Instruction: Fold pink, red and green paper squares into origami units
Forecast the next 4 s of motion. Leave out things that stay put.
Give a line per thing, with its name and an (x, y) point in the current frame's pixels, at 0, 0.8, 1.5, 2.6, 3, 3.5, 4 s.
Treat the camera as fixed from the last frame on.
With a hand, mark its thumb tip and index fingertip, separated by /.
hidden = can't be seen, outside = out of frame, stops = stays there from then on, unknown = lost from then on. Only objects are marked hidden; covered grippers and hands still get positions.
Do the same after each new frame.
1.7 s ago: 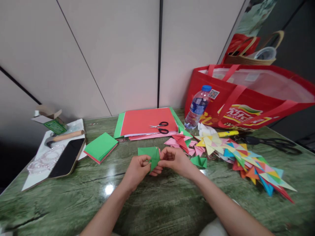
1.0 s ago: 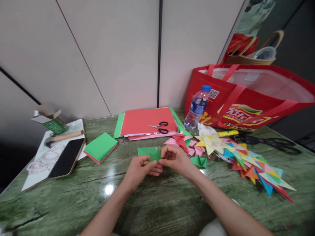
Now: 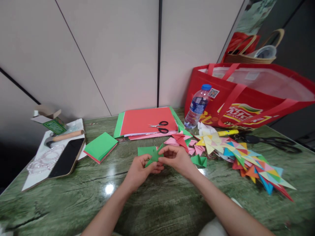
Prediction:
green folded origami unit: (154, 156) (157, 156) (158, 154) (153, 160) (153, 160) (154, 163) (151, 165)
left hand: (162, 164)/(157, 163) (159, 165)/(160, 163) (156, 159)/(164, 156) (156, 157)/(152, 164) (156, 157)/(154, 158) (154, 157)/(155, 155) (153, 157)/(151, 154)
right hand: (158, 160)/(159, 155) (163, 157)/(161, 153) (163, 153)/(161, 152) (159, 163)/(155, 156) (159, 156)/(157, 149) (161, 154)/(157, 155) (163, 163)/(153, 157)

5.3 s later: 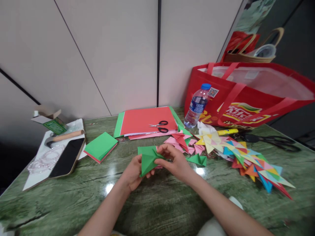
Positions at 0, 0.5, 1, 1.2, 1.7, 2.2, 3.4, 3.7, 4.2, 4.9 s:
green folded origami unit: (149, 162) (151, 162) (156, 167) (158, 168) (158, 168) (154, 168) (153, 158) stops
left hand: (157, 161)/(157, 162) (145, 147)/(155, 151) (155, 158)/(155, 156) (155, 158)/(156, 155) (154, 158)/(154, 157) (154, 159)/(154, 161) (156, 160)/(157, 159) (155, 160)/(157, 158) (155, 160)/(156, 161) (153, 162)/(158, 162)
right hand: (156, 161)/(159, 154) (158, 158)/(158, 155) (158, 158)/(156, 153) (159, 157)/(156, 152) (158, 157)/(155, 154) (156, 163)/(157, 158) (157, 159)/(157, 157) (158, 160)/(157, 158) (157, 159)/(157, 159) (158, 157)/(157, 147)

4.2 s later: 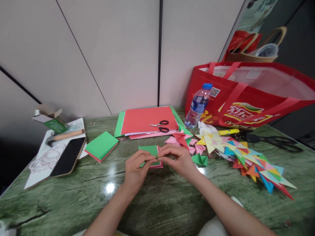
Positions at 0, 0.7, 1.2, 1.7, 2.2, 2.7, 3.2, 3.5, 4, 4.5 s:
green folded origami unit: (155, 158) (156, 156) (155, 154) (156, 155) (157, 159) (159, 160) (160, 145) (159, 153) stops
green paper square: (149, 149) (149, 149) (149, 149) (149, 149) (149, 149) (149, 149) (149, 149) (149, 149) (149, 149) (145, 157)
left hand: (156, 160)/(157, 161) (154, 162)/(159, 162) (158, 161)/(152, 156) (160, 160)/(155, 154) (160, 162)/(156, 156) (161, 163)/(155, 157) (153, 161)/(149, 149) (150, 170)/(151, 151) (147, 167)/(152, 155) (142, 165)/(148, 162)
right hand: (158, 159)/(158, 159) (159, 156)/(158, 147) (158, 159)/(159, 152) (158, 159)/(158, 154) (157, 156)/(163, 160) (160, 149)/(163, 158) (164, 146)/(168, 149) (169, 144)/(166, 140) unknown

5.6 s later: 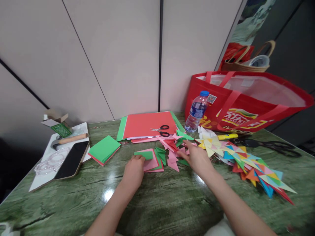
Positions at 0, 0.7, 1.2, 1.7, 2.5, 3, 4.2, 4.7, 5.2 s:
green paper square: (144, 155) (147, 152) (145, 151) (149, 150) (146, 147) (153, 148) (154, 153) stops
pale yellow origami star: (212, 146) (215, 141) (254, 131) (241, 149) stops
left hand: (140, 164)/(145, 164) (140, 156)/(145, 151) (140, 156)/(145, 149) (142, 155)/(148, 151) (146, 154)/(139, 137) (152, 158)/(148, 148) (151, 157)/(149, 152) stops
right hand: (182, 151)/(183, 143) (215, 146)/(210, 141) (255, 142)/(257, 132) unknown

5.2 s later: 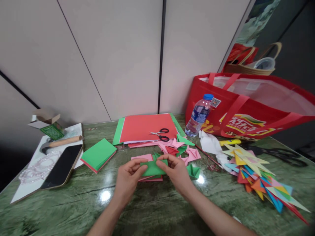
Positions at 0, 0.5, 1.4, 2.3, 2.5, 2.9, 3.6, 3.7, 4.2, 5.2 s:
green paper square: (153, 168) (152, 169) (153, 169) (153, 168) (153, 169) (154, 171) (158, 184) (158, 187) (155, 176) (156, 172)
left hand: (148, 167)/(148, 162) (149, 167)/(148, 161) (149, 167)/(148, 160) (148, 166)/(148, 161) (148, 166)/(148, 162) (149, 168)/(149, 164) (155, 175)/(155, 171) (155, 177)/(155, 171) (155, 173)/(154, 167) (150, 165)/(151, 171)
right hand: (157, 162)/(157, 162) (157, 163)/(157, 160) (157, 162)/(157, 162) (158, 162)/(157, 160) (158, 162)/(157, 161) (156, 164)/(156, 165) (158, 178)/(156, 178) (158, 181)/(155, 181) (157, 172)/(154, 170) (157, 168)/(155, 166)

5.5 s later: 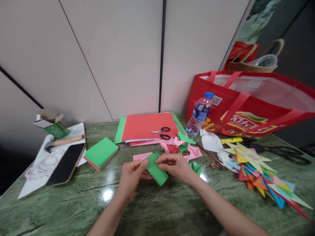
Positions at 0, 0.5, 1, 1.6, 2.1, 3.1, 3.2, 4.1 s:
green paper square: (157, 169) (156, 167) (156, 166) (155, 166) (155, 162) (155, 168) (155, 169) (154, 165)
left hand: (151, 162)/(152, 168) (158, 167)/(160, 174) (160, 169)/(162, 175) (160, 172)/(161, 177) (158, 169)/(161, 172) (159, 175)/(158, 174) (160, 175)/(159, 172) (158, 170)/(157, 169)
right hand: (159, 167)/(156, 163) (159, 165)/(157, 161) (159, 164)/(157, 160) (159, 165)/(156, 162) (159, 166)/(157, 162) (163, 163)/(159, 158) (163, 164)/(159, 158) (158, 171)/(156, 154)

